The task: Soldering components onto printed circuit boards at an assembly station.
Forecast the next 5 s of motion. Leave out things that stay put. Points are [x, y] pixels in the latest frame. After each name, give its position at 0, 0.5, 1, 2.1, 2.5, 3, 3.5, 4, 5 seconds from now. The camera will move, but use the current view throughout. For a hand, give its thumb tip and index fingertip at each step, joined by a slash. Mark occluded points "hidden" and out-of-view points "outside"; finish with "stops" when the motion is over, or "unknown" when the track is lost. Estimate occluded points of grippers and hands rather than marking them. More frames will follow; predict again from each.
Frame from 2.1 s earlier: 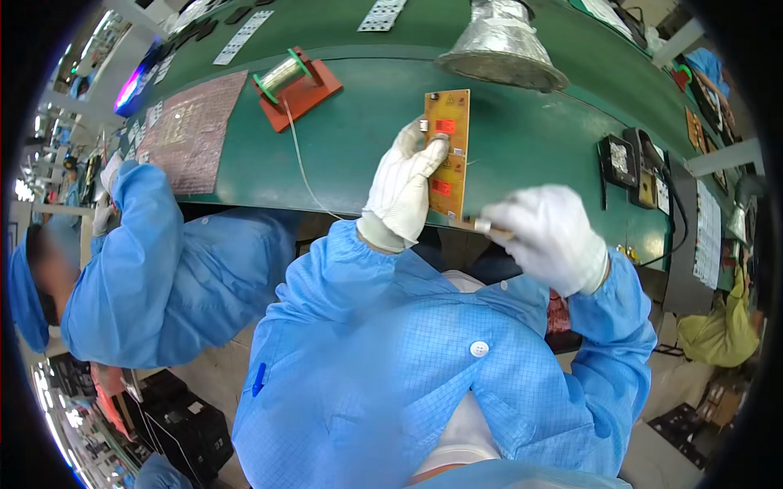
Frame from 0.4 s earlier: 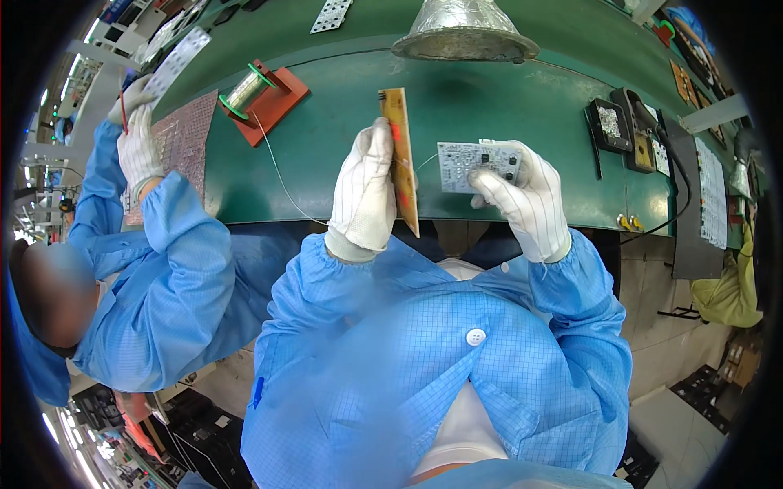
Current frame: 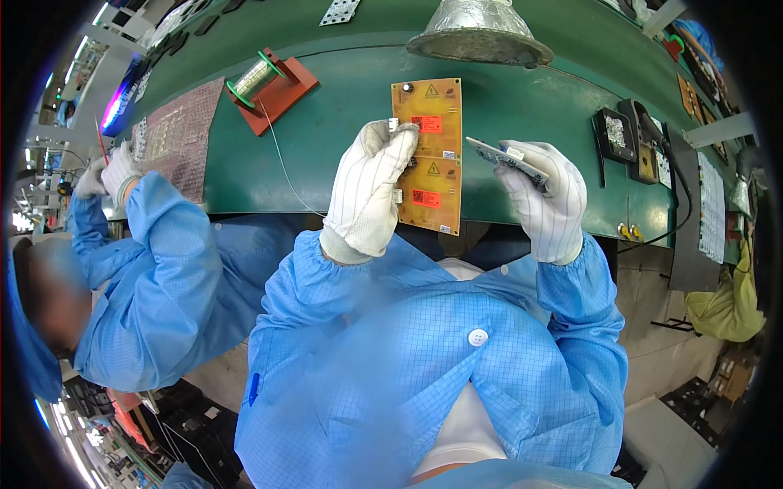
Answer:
small white circuit board with orange back: [505, 161] [531, 135] [504, 132] [554, 22] stops
small white circuit board with orange back: [429, 196] [431, 208] [423, 200] [399, 183] [416, 183] [423, 132] [424, 137] [425, 143] [453, 157]
small white circuit board with orange back: [427, 119] [440, 137] [422, 119] [428, 133] [468, 143] [501, 145] [512, 151] [510, 170] [561, 137]
left hand: [405, 135]/[413, 135] [422, 150]/[418, 149] [398, 135]/[405, 134] [407, 152]/[438, 154] [435, 154]/[469, 161] [435, 180]/[438, 134] [424, 133]/[438, 143] [432, 142]/[450, 147] [467, 165]/[468, 174]
right hand: [500, 171]/[509, 149] [536, 129]/[526, 119] [524, 161]/[502, 121] [555, 48]/[536, 49] [470, 159]/[461, 135] [500, 152]/[490, 146] [511, 152]/[499, 159] [496, 173]/[506, 155] [560, 147]/[549, 144]

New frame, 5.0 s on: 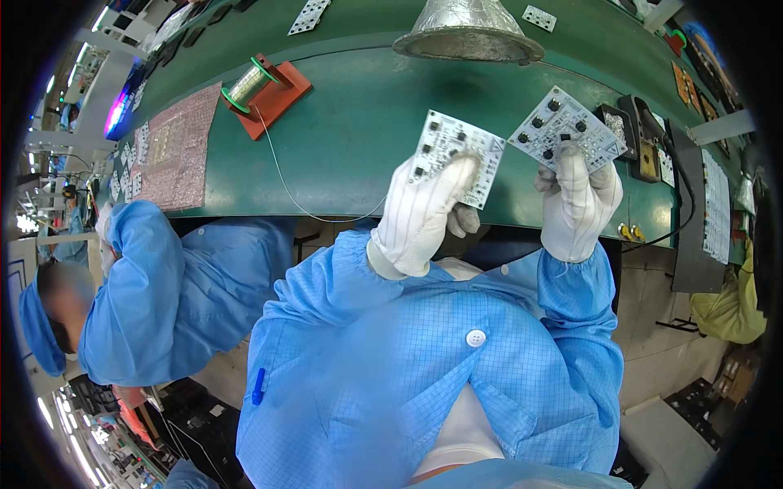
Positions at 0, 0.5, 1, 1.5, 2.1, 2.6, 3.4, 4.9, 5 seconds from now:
small white circuit board with orange back: [456, 159] [434, 145] [498, 169] [457, 141] [464, 145] [473, 157] [473, 168] [479, 182] [484, 180]
small white circuit board with orange back: [566, 134] [515, 211] [571, 148] [574, 144] [579, 154] [586, 124] [596, 141] [513, 179] [532, 148]
left hand: [470, 166]/[473, 177] [449, 190]/[439, 145] [520, 192]/[519, 193] [470, 149]/[479, 145] [467, 143]/[482, 166] [474, 155]/[481, 178] [471, 194]/[480, 173] [481, 181]/[485, 171] [483, 185]/[485, 177]
right hand: [566, 144]/[555, 142] [510, 226]/[509, 194] [566, 158]/[553, 149] [561, 154]/[561, 152] [566, 163]/[570, 150] [579, 154]/[573, 135] [593, 149]/[593, 139] [538, 172]/[529, 158] [552, 147]/[548, 133]

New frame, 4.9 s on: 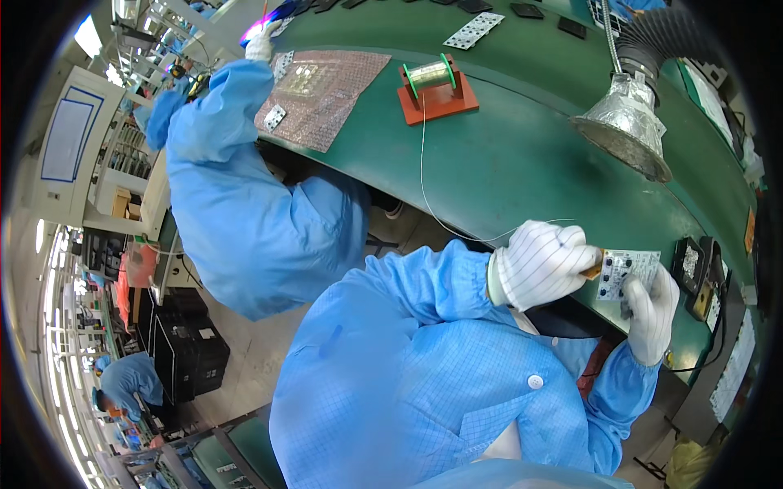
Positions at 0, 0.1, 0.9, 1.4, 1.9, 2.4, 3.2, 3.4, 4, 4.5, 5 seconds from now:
small white circuit board with orange back: [592, 264] [601, 263] [617, 249] [619, 247] [613, 225] [537, 141] [561, 83] [557, 70] [610, 65] stops
small white circuit board with orange back: [629, 275] [651, 254] [646, 260] [643, 253] [639, 267] [711, 252] [711, 185] [695, 175] [676, 146] stops
left hand: [584, 265]/[596, 256] [587, 269]/[596, 262] [560, 257]/[573, 251] [575, 231]/[570, 235] [562, 212]/[570, 216] [510, 154]/[514, 145] [549, 86]/[550, 91] [545, 78]/[544, 81] [551, 231]/[553, 203] [614, 258]/[620, 250] [609, 244]/[613, 235]
right hand: [632, 280]/[627, 264] [651, 262]/[650, 249] [645, 256]/[627, 259] [643, 249]/[623, 244] [624, 281]/[617, 272] [697, 272]/[688, 265] [707, 189]/[704, 200] [693, 178]/[692, 190] unknown

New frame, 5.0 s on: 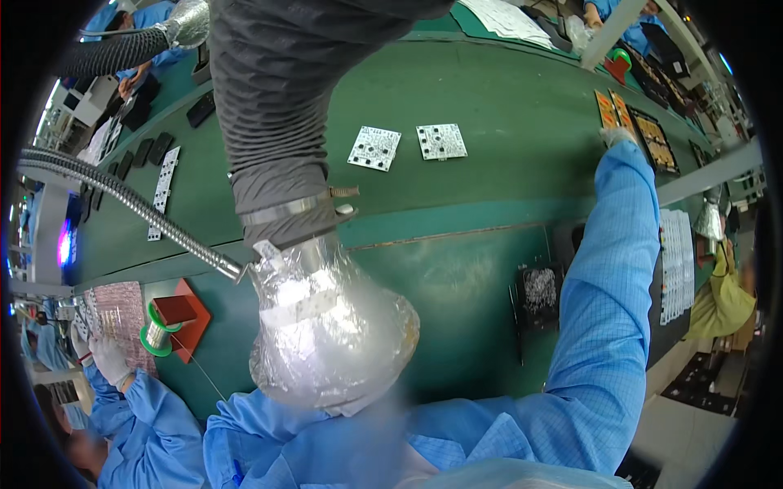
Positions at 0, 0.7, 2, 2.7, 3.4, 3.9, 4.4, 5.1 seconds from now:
long three-section circuit board panel: [607, 112] [652, 146] [345, 387] [361, 388] [361, 381] stops
black-handled soldering iron: [598, 298] [598, 298] [598, 298] [619, 275] [485, 379] [474, 377] [473, 374] [389, 439]
thin silver solder wire: [214, 385] [214, 385] [247, 426] [218, 409] [236, 408] [234, 408] [228, 409] [222, 410]
left hand: [401, 355]/[403, 339] [412, 360]/[413, 352] [347, 436]/[343, 429] [324, 397]/[316, 383] [365, 404]/[362, 404] [362, 406]/[360, 406] [348, 407]/[345, 408] [335, 404]/[332, 404]
right hand: [601, 136]/[609, 137] [665, 95]/[662, 93] [484, 401]/[494, 371] [627, 312]/[636, 291] [494, 377]/[499, 364] [486, 376]/[490, 360] [485, 374]/[488, 360] [409, 428]/[406, 429]

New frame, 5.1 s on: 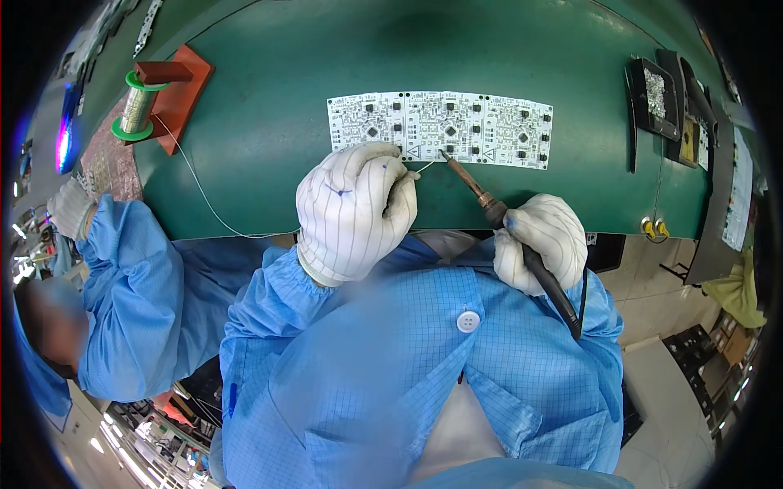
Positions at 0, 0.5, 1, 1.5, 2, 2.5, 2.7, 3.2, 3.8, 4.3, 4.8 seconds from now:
long three-section circuit board panel: [442, 127] [442, 127] [442, 127] [487, 125] stops
black-handled soldering iron: [505, 220] [501, 221] [555, 222] [667, 172] [566, 133] [561, 137] [477, 211] [454, 211] [458, 223] [651, 185] [675, 171]
left hand: [399, 177]/[397, 171] [406, 174]/[402, 167] [408, 178]/[405, 173] [425, 173]/[421, 167] [366, 155]/[364, 149] [366, 161]/[364, 158] [374, 174]/[374, 168] [378, 173]/[377, 164] [376, 178]/[375, 164] [362, 152]/[361, 149] [358, 146]/[357, 147]
right hand: [509, 225]/[516, 217] [512, 225]/[517, 216] [568, 221]/[572, 216] [669, 185]/[672, 177] [587, 152]/[586, 130] [584, 158]/[581, 138] [512, 216]/[510, 200] [488, 217]/[486, 206] [483, 234]/[486, 217] [648, 195]/[654, 180] [667, 169]/[670, 154]

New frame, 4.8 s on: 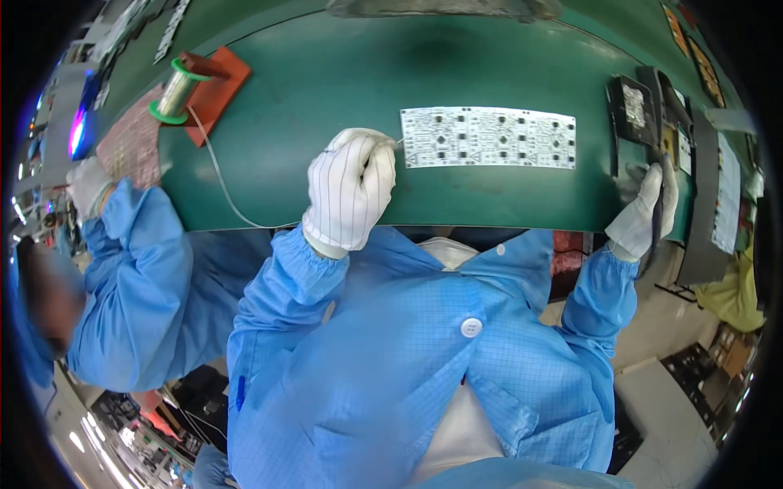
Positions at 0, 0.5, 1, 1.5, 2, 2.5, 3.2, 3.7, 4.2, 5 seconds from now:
long three-section circuit board panel: [494, 137] [491, 134] [490, 126] [485, 134] [485, 133] [490, 121] [491, 121] [491, 126] [466, 131] [486, 148]
black-handled soldering iron: [656, 165] [621, 159] [623, 149] [621, 142] [621, 140] [629, 140] [629, 138] [626, 146] [720, 191] [730, 184]
thin silver solder wire: [236, 209] [234, 195] [230, 190] [231, 184] [231, 182] [235, 186] [233, 186] [236, 190] [234, 191] [248, 177]
left hand: [380, 150]/[380, 151] [375, 115]/[362, 119] [375, 130]/[346, 121] [368, 141]/[350, 121] [365, 136]/[342, 125] [378, 143]/[356, 108] [375, 144]/[356, 108] [373, 120]/[363, 116] [362, 110]/[345, 111] [296, 145]/[314, 138]
right hand: [650, 168]/[653, 156] [594, 150]/[603, 137] [607, 151]/[614, 137] [605, 153]/[609, 136] [602, 155]/[609, 138] [588, 159]/[620, 138] [590, 157]/[620, 137] [604, 157]/[613, 136] [725, 192]/[717, 187] [587, 193]/[539, 176]

